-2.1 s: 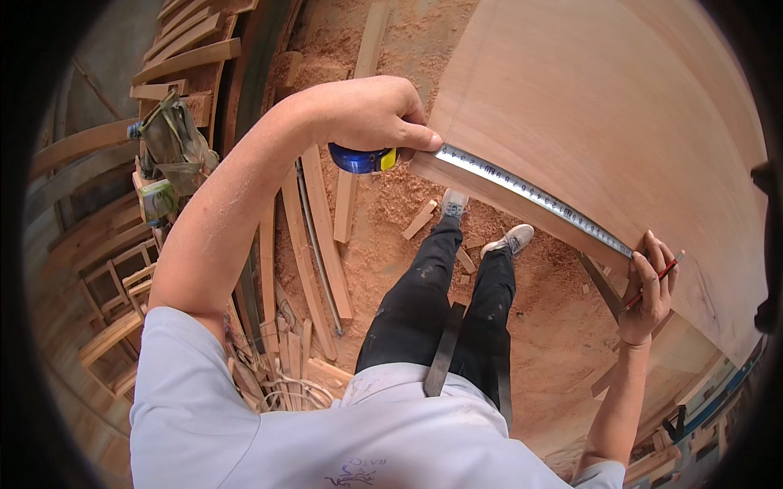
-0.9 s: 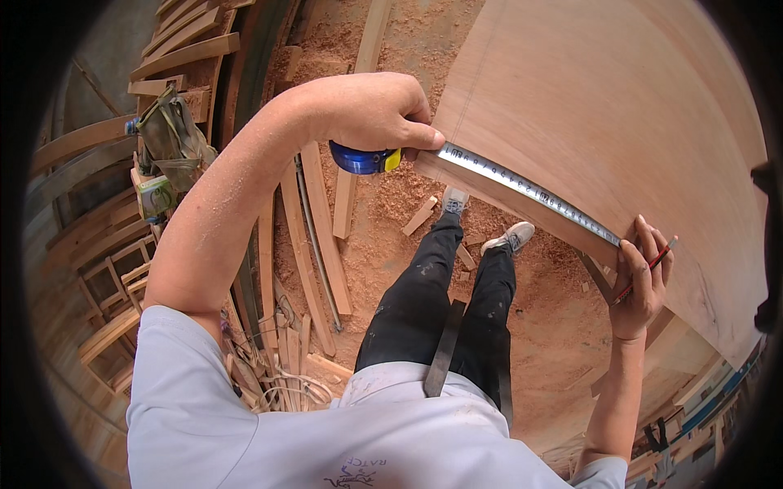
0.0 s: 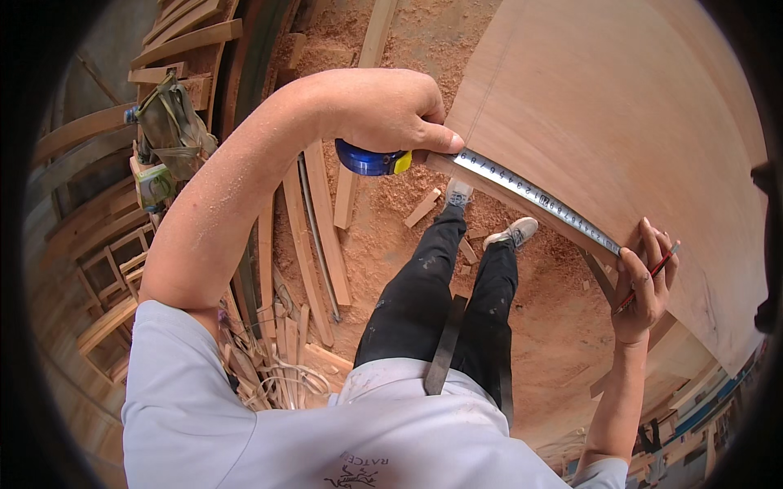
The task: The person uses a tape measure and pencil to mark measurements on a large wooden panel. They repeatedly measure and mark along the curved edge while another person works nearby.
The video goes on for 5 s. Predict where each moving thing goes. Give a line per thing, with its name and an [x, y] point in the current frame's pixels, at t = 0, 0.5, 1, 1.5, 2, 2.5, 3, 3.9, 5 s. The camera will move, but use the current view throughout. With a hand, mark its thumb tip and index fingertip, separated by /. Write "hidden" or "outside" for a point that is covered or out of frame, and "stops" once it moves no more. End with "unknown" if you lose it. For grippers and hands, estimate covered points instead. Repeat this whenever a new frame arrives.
red pencil: [651, 275] [651, 276] [650, 274] [650, 273] [654, 266] [673, 304] [627, 369] [670, 295] [647, 277]
left hand: [463, 150]/[426, 150] [460, 144]/[425, 148] [455, 144]/[422, 148] [457, 147]/[420, 150] [455, 143]/[419, 149] [447, 140]/[413, 148] [446, 140]/[413, 145] [456, 143]/[424, 149] [446, 137]/[413, 147]
right hand: [621, 255]/[625, 250] [620, 254]/[624, 248] [618, 255]/[623, 250] [619, 256]/[624, 248] [617, 258]/[623, 248] [618, 294]/[667, 263] [604, 383]/[651, 342] [669, 272]/[654, 247] [629, 249]/[622, 242]

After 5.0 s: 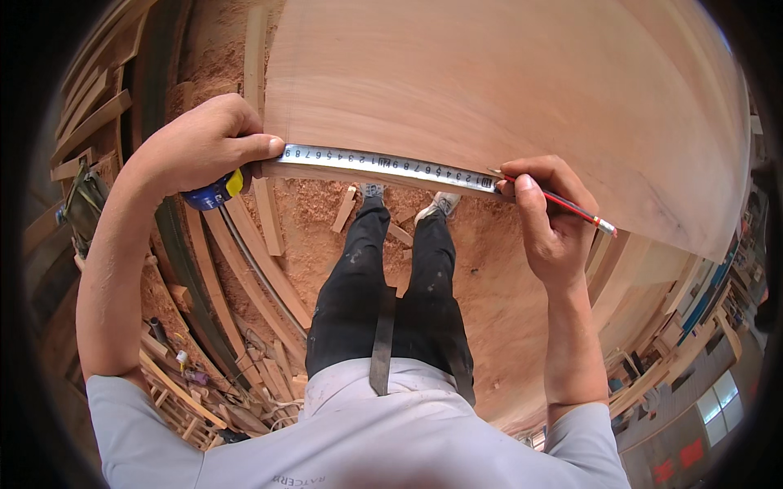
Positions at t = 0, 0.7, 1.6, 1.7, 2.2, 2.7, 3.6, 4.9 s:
red pencil: [557, 200] [548, 201] [549, 201] [551, 199] [549, 199] [551, 192] [574, 193] [514, 219]
right hand: [521, 177]/[510, 173] [514, 181]/[505, 178] [512, 178]/[505, 174] [513, 173]/[506, 169] [512, 176]/[504, 172] [513, 168]/[506, 162] [540, 168]/[534, 155] [499, 205]/[495, 190]

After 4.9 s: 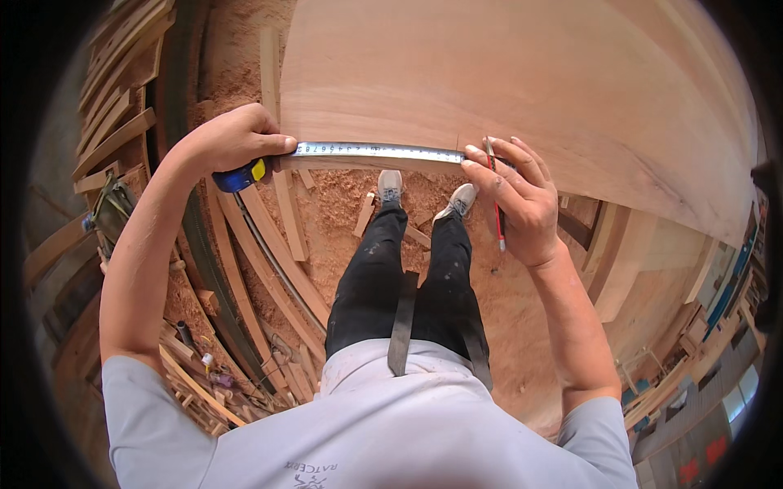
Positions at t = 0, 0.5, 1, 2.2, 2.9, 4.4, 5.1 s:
red pencil: [495, 193] [521, 186] [514, 182] [577, 179] [558, 154] [527, 166] [527, 165]
right hand: [482, 183]/[474, 168] [506, 172]/[505, 158] [503, 171]/[499, 157] [555, 164]/[534, 149] [574, 140]/[535, 146] [504, 154]/[491, 154] [503, 153]/[491, 153]

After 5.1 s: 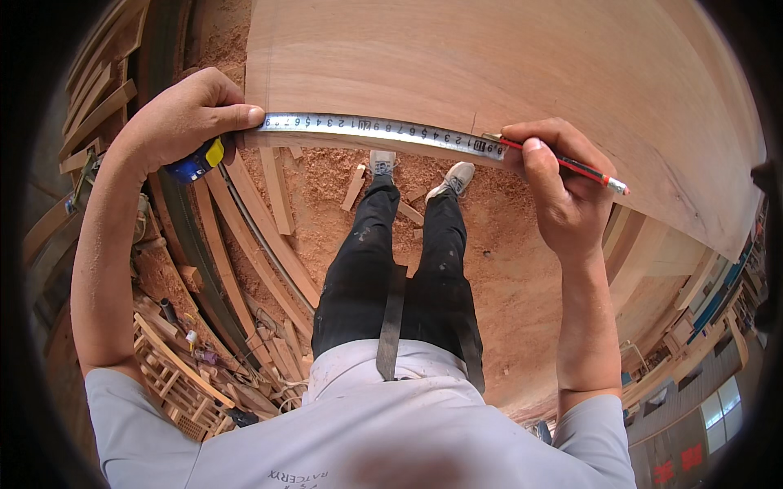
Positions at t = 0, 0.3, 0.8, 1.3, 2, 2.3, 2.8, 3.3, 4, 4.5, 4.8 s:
blue and yellow tape measure: [196, 161] [196, 161] [196, 161] [196, 160] [197, 161] [197, 161] [201, 170] [209, 227] [263, 328] [273, 310] [270, 307]
red pencil: [558, 161] [559, 159] [559, 160] [559, 154] [559, 155] [559, 159] [558, 164] [567, 167] [613, 248] [545, 192] [549, 127]
left hand: [270, 116]/[247, 134] [271, 117]/[249, 135] [270, 117]/[247, 135] [270, 117]/[247, 135] [272, 118]/[247, 137] [273, 117]/[248, 137] [265, 117]/[243, 143] [263, 170]/[244, 192] [270, 285]/[279, 307] [246, 262]/[272, 282] [243, 258]/[268, 278]
right hand: [530, 141]/[514, 140] [532, 139]/[514, 137] [531, 141]/[513, 138] [534, 135]/[515, 127] [533, 135]/[516, 126] [532, 138]/[515, 133] [527, 144]/[514, 140] [543, 150]/[522, 148] [591, 244]/[651, 151] [586, 153]/[537, 131] [527, 102]/[503, 106]

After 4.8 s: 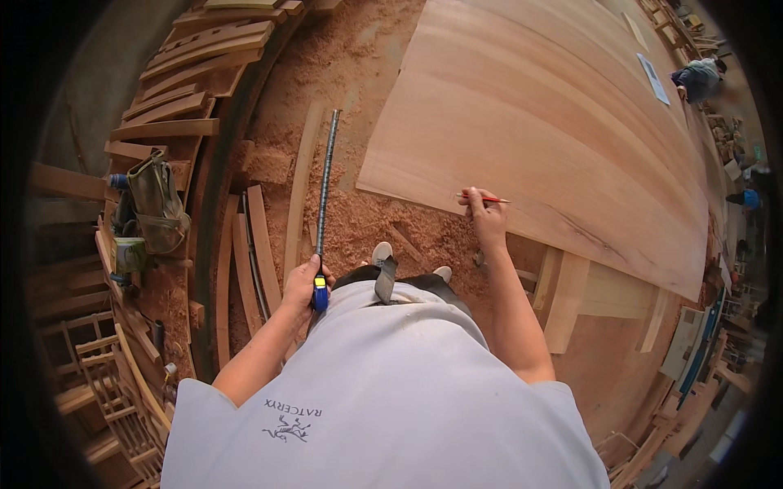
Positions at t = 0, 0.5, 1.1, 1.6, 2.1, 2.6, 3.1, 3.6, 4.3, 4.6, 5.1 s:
blue and yellow tape measure: [319, 293] [321, 291] [315, 288] [317, 287] [314, 285] [321, 280] [341, 278] [366, 244] [399, 222] [399, 276] [399, 278]
red pencil: [485, 198] [474, 193] [472, 203] [477, 194] [471, 202] [461, 226] [452, 223] [502, 251] [525, 230] [477, 204] [448, 245]
left hand: [315, 254]/[326, 272] [317, 252]/[327, 271] [312, 247]/[322, 267] [312, 247]/[321, 266] [311, 245]/[320, 264] [321, 237]/[329, 258] [341, 241]/[349, 263] [387, 214]/[380, 231] [429, 208]/[412, 212] [428, 266]/[404, 266] [429, 266]/[406, 267]
right hand: [474, 187]/[465, 192] [461, 190]/[457, 192] [460, 196]/[456, 199] [462, 189]/[457, 191] [460, 193]/[457, 194] [453, 220]/[450, 220] [444, 232]/[442, 205] [481, 247]/[481, 236] [506, 232]/[505, 215] [467, 216]/[459, 191] [451, 253]/[441, 239]

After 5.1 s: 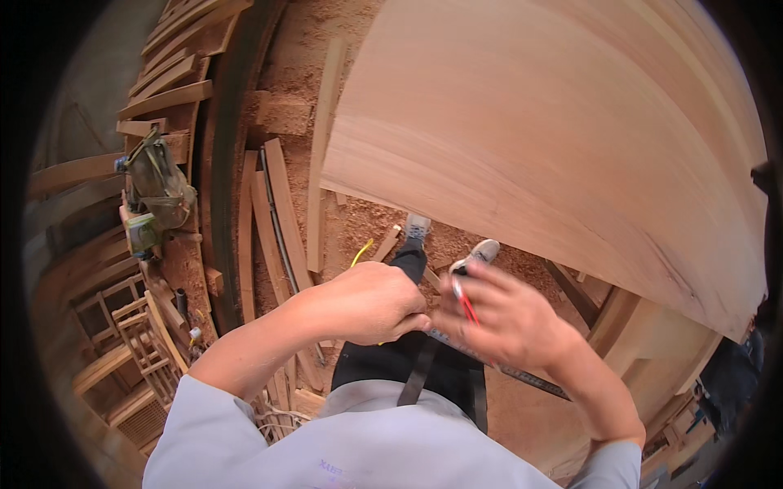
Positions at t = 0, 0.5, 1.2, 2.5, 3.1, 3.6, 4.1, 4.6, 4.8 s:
blue and yellow tape measure: [379, 341] [386, 262] [395, 239] [397, 239] [403, 245] [405, 238] stops
red pencil: [465, 302] [618, 306] [615, 280] [622, 282] stops
left hand: [430, 327]/[396, 320] [461, 236]/[431, 244] [460, 198]/[430, 207] [465, 198]/[434, 209] [471, 194]/[436, 209] [472, 193]/[440, 205] stops
right hand: [470, 314]/[454, 294] [583, 299]/[598, 279] [589, 272]/[594, 256] [598, 267]/[604, 255] [603, 263]/[606, 253] stops

